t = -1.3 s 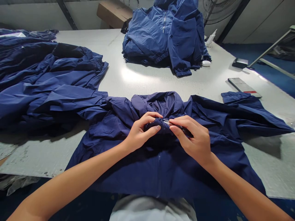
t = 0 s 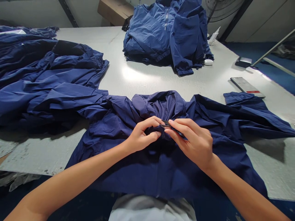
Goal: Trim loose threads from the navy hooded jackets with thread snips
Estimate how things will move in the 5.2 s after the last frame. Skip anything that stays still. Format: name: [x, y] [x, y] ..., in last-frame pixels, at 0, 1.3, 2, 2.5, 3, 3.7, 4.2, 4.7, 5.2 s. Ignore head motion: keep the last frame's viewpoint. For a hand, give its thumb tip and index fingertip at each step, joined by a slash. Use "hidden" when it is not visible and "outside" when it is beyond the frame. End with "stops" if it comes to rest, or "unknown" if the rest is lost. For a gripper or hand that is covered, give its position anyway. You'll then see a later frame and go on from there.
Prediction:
black metal thread snips: [174, 130] [171, 130] [173, 132] [185, 121] [179, 125] [179, 130] [183, 132] [179, 135] [181, 123]
left hand: [160, 132]/[161, 133] [159, 132]/[163, 132] [160, 133]/[162, 134] [158, 128]/[158, 129] [161, 124]/[160, 126] [161, 126]/[163, 124] [163, 134]/[164, 139] [165, 133]/[168, 137] [167, 134]/[165, 137]
right hand: [169, 130]/[169, 123] [165, 131]/[163, 126] [166, 132]/[163, 128] [178, 120]/[176, 118] [174, 123]/[169, 121] [168, 128]/[168, 123] [167, 129]/[172, 126] [166, 137]/[165, 133] [167, 124]/[169, 124]

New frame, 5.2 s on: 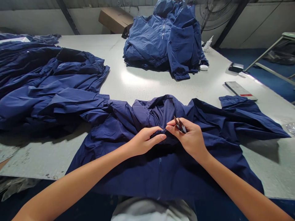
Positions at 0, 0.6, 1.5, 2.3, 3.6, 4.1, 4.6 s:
navy hooded jacket: [161, 147] [162, 146] [162, 145] [162, 146] [159, 142] [157, 140] [155, 140]
black metal thread snips: [179, 125] [176, 129] [176, 128] [175, 123] [180, 122] [171, 128] [170, 128]
left hand: [166, 136]/[165, 139] [167, 140]/[161, 146] [158, 124]/[156, 133] [160, 135]/[162, 134] [159, 127]/[159, 126] stops
right hand: [166, 126]/[168, 127] [164, 130]/[163, 129] [165, 137]/[162, 129] [165, 122]/[165, 125] [171, 121]/[171, 114] [168, 130]/[164, 119] [168, 130]/[163, 118]

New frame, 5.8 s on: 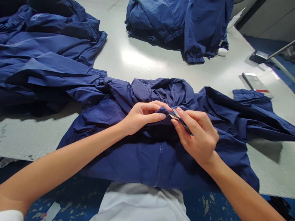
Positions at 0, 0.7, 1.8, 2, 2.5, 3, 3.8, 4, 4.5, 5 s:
black metal thread snips: [181, 120] [179, 121] [179, 121] [180, 119] [184, 120] [177, 121] [188, 128] [195, 127] [188, 128] [186, 128]
left hand: [166, 116]/[169, 115] [165, 116]/[167, 116] [165, 113]/[166, 117] [166, 115]/[167, 119] [165, 119]/[167, 116] [166, 120]/[168, 118] [169, 127]/[166, 126] stops
right hand: [175, 120]/[175, 108] [173, 121]/[173, 110] [174, 122]/[173, 111] [181, 117]/[181, 105] [176, 122]/[175, 111] [173, 123]/[173, 113] [174, 122]/[173, 123] [180, 119]/[181, 122] [173, 123]/[173, 123] [173, 124]/[174, 122]

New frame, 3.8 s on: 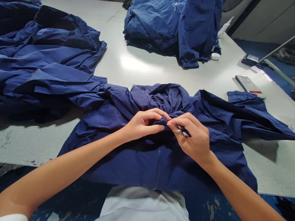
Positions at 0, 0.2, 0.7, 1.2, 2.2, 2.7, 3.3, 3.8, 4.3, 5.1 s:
black metal thread snips: [183, 130] [189, 129] [183, 129] [181, 129] [200, 124] [175, 124] [173, 124] [172, 124] [181, 120] [184, 129]
left hand: [166, 129]/[162, 128] [166, 129]/[163, 128] [164, 128]/[162, 128] [165, 128]/[162, 128] [166, 128]/[163, 128] [162, 120]/[164, 120] [163, 123]/[164, 124] stops
right hand: [170, 124]/[169, 125] [176, 121]/[176, 124] [169, 126]/[169, 125] [169, 126]/[170, 124] [184, 117]/[185, 120] [172, 126]/[172, 120] [169, 127]/[169, 119] [168, 127]/[169, 121] [175, 123]/[177, 117] [170, 131]/[169, 121]

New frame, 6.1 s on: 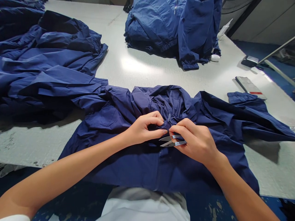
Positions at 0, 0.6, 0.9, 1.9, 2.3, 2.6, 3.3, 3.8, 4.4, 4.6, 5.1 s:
black metal thread snips: [173, 141] [174, 143] [175, 141] [174, 141] [177, 140] [178, 140] [178, 141] [176, 140] [174, 140] [175, 140] [180, 138]
right hand: [175, 132]/[170, 133] [173, 135]/[172, 135] [171, 135]/[172, 135] [169, 136]/[173, 137] [172, 135]/[174, 135] [171, 133]/[172, 132] [172, 132]/[171, 131] [170, 134]/[172, 135] [169, 134]/[173, 136] [169, 135]/[173, 136] [172, 132]/[174, 132]

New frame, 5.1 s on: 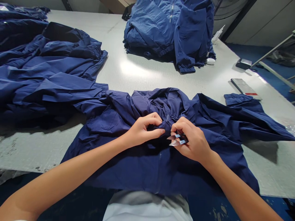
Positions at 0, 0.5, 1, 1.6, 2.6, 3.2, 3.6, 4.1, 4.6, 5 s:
black metal thread snips: [178, 140] [178, 125] [176, 126] [174, 127] [175, 125] [174, 127] [174, 127] [177, 123] [175, 124] [176, 126]
left hand: [166, 131]/[162, 131] [161, 121]/[158, 124] [163, 124]/[158, 126] [163, 127]/[159, 127] [163, 126]/[160, 127] [164, 128]/[162, 128] stops
right hand: [171, 134]/[173, 134] [171, 127]/[171, 120] [172, 128]/[170, 123] [171, 129]/[170, 124] [173, 127]/[170, 121] [172, 128]/[169, 122] [172, 128]/[168, 123] [175, 125]/[172, 120] [174, 126]/[170, 120] [174, 127]/[170, 122]

